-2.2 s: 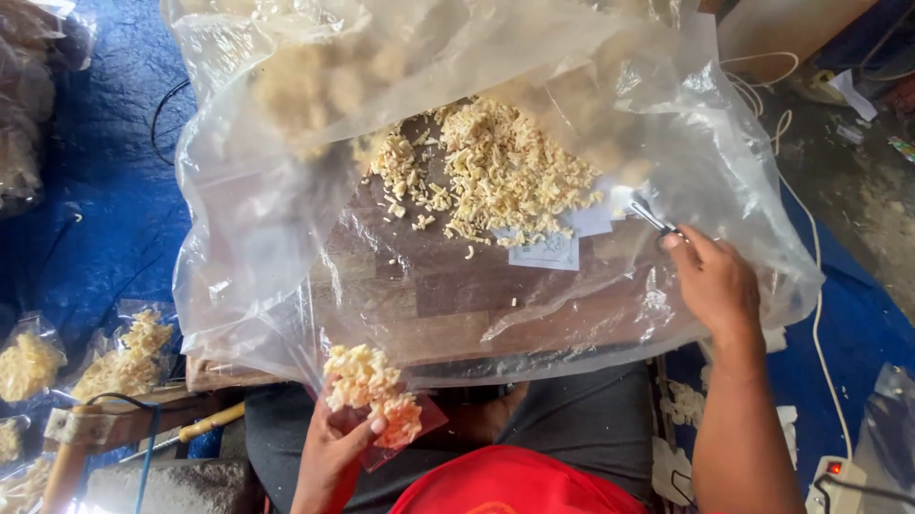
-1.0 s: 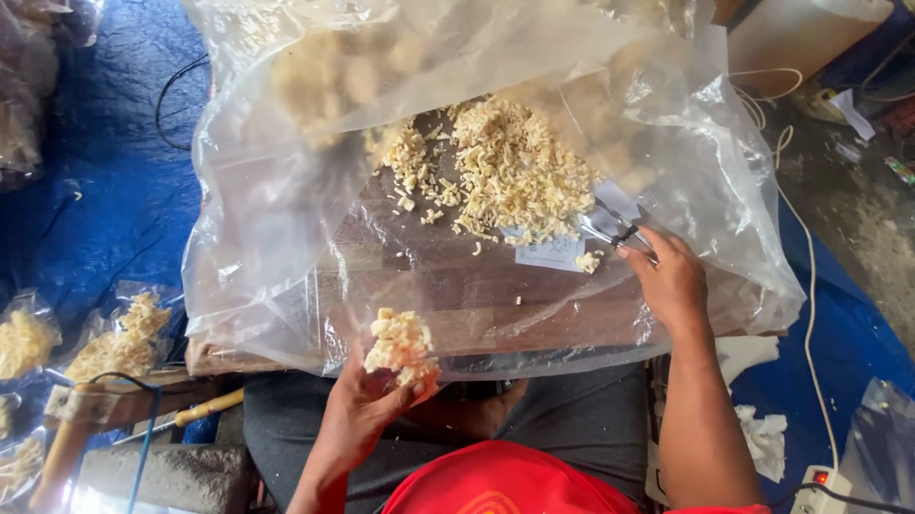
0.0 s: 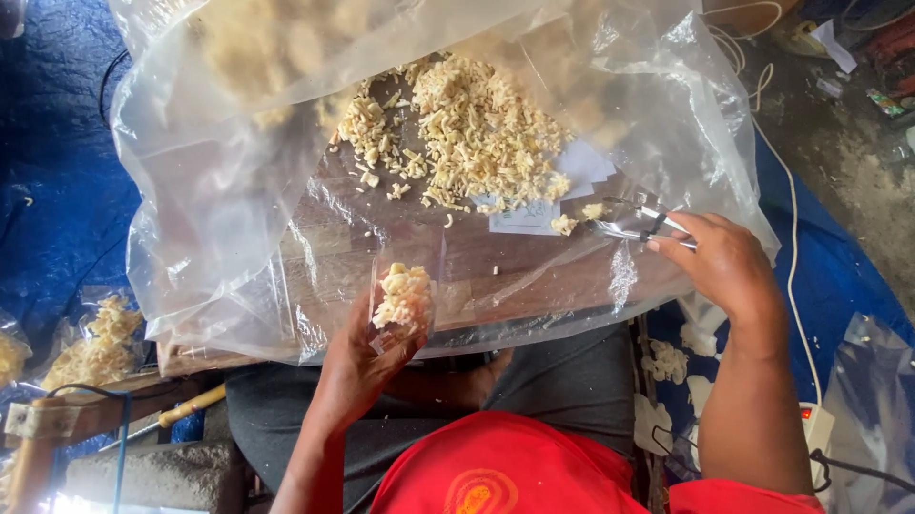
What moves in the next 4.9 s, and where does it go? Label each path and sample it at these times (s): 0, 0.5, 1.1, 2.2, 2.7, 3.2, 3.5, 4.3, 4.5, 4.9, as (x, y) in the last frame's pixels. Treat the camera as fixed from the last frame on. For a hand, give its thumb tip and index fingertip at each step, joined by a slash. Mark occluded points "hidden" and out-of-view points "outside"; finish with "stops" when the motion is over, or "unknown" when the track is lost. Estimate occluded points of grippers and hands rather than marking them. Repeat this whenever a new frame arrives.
metal tongs: (648, 221) (652, 234) (529, 249) (446, 258) stops
small clear plastic bag: (402, 300) (404, 296) (398, 299) (289, 381) (225, 465) outside outside outside outside outside
small pale cracker piece: (593, 211) (606, 218) (435, 265) hidden hidden hidden hidden hidden hidden hidden
left hand: (420, 344)/(397, 282) (421, 344)/(396, 282) (404, 341)/(375, 276) (265, 388)/(244, 362) (125, 498)/(133, 490) outside outside outside outside outside
right hand: (657, 248)/(673, 217) (666, 253)/(677, 231) (576, 268)/(545, 210) (266, 364)/(261, 342) (189, 393)/(202, 392) (101, 498)/(123, 467) outside outside outside outside

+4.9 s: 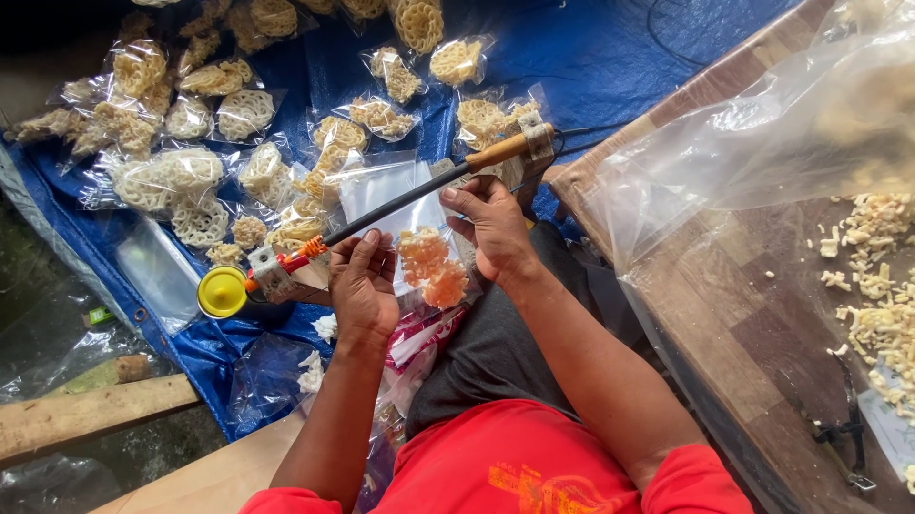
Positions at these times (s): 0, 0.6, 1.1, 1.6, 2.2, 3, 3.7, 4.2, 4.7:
small clear plastic bag: (430, 266) (434, 268) (520, 291) (603, 353) (301, 11) hidden hidden hidden hidden
left hand: (367, 235)/(355, 242) (392, 237)/(383, 233) (476, 271)/(478, 249) (587, 386)/(599, 306) (474, 248)/(482, 224) (606, 233)/(628, 203) (607, 186)/(608, 174) (623, 185)/(635, 156) (660, 357)/(668, 356)
right hand: (446, 189)/(471, 191) (437, 191)/(463, 188) (529, 237)/(552, 224) (632, 320)/(630, 312) (822, 372)/(803, 330) (833, 481)/(823, 451) (788, 446)/(777, 424) (781, 435)/(774, 414) (738, 448)/(835, 408)

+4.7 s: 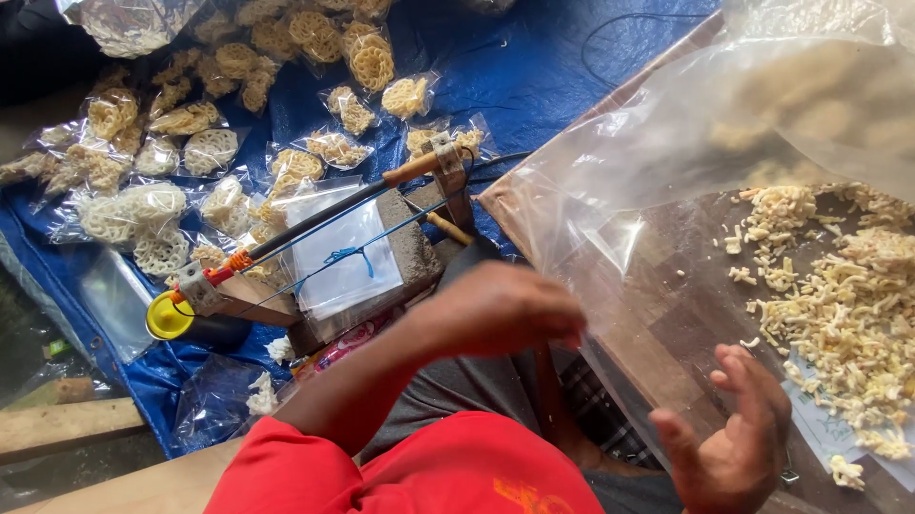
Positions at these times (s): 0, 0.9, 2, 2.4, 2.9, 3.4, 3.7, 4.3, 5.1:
metal tongs: (786, 460) hidden (827, 477) outside outside outside outside outside (912, 490)
small clear plastic bag: (615, 374) (633, 378) (536, 352) (525, 351) (524, 347) (554, 340) (649, 317) (733, 332) (703, 389)
round pale cracker cluster: hidden hidden hidden hidden outside outside outside (846, 359) (777, 395)
left hand: (569, 330)/(575, 328) (572, 322)/(578, 325) (530, 311)/(544, 308) (524, 320)/(537, 318) (521, 316)/(533, 317) (553, 301)/(569, 317) (672, 308)/(654, 297) (734, 328)/(725, 316) (709, 394)/(715, 369)
right hand: (647, 410)/(722, 363) (707, 421)/(710, 412) (757, 488)/(820, 468) outside outside outside outside outside outside/(876, 466)

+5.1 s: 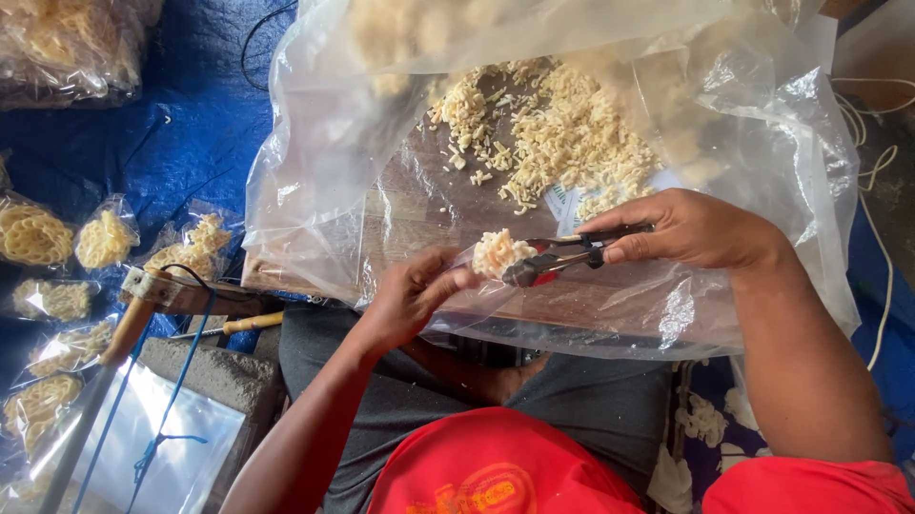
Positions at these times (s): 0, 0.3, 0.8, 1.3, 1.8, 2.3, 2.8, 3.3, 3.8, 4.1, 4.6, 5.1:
metal tongs: (575, 253) (575, 255) (595, 238) (654, 306) (634, 289) (623, 299) (598, 282) (578, 218) (593, 187) (585, 195) (571, 209) (552, 207)
small clear plastic bag: (472, 286) (476, 303) (469, 375) (465, 392) (500, 365) (476, 376) (467, 465) (450, 402) (418, 260) (449, 218) (464, 226) (477, 257)
round pale cracker cluster: (499, 253) (512, 256) (527, 206) (527, 206) (527, 206) (527, 206) (527, 206) (540, 186) (543, 163) (519, 171) (501, 196) (483, 195)
left hand: (472, 289)/(471, 262) (466, 294)/(475, 276) (484, 396)/(484, 380) (454, 391)/(460, 379) (484, 355)/(488, 353) (473, 363)/(478, 365) (431, 494)/(469, 441) (426, 404)/(437, 415) (419, 252)/(414, 255) (444, 224)/(435, 231) (465, 233)/(457, 235) (467, 236)/(479, 223)
right hand: (615, 261)/(586, 234) (611, 265)/(584, 237) (610, 255)/(606, 213) (654, 329)/(646, 274) (650, 317)/(654, 261) (637, 324)/(639, 271) (593, 301)/(608, 253) (581, 235)/(596, 200) (604, 210)/(615, 184) (622, 217)/(610, 186) (600, 225)/(586, 198) (587, 225)/(571, 196)

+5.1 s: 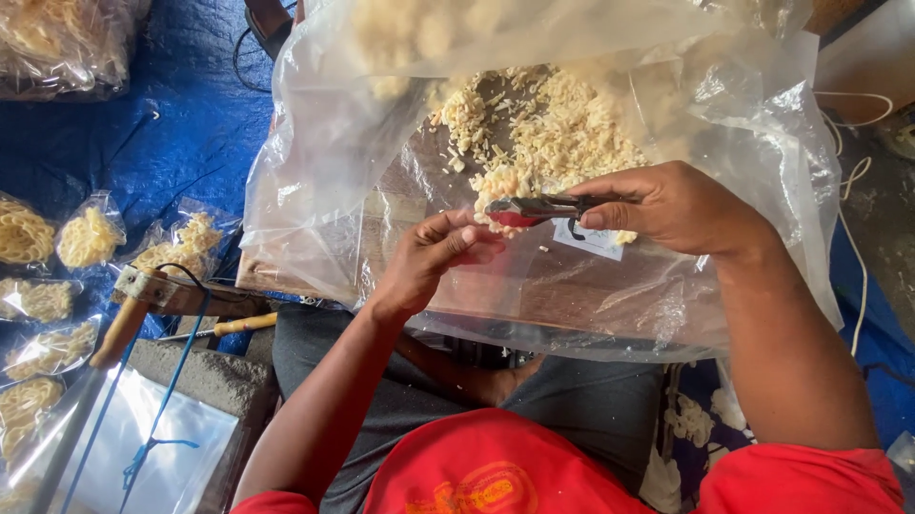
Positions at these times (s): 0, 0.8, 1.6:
metal tongs: (558, 208) (552, 249) (526, 196)
small clear plastic bag: (483, 257) (482, 286) (464, 273)
round pale cracker cluster: (503, 194) (475, 256) (467, 237)
left hand: (474, 236)/(485, 223) (480, 268)/(486, 234) (459, 241)/(456, 208)
right hand: (592, 226)/(576, 198) (584, 263)/(563, 233) (547, 215)/(539, 178)

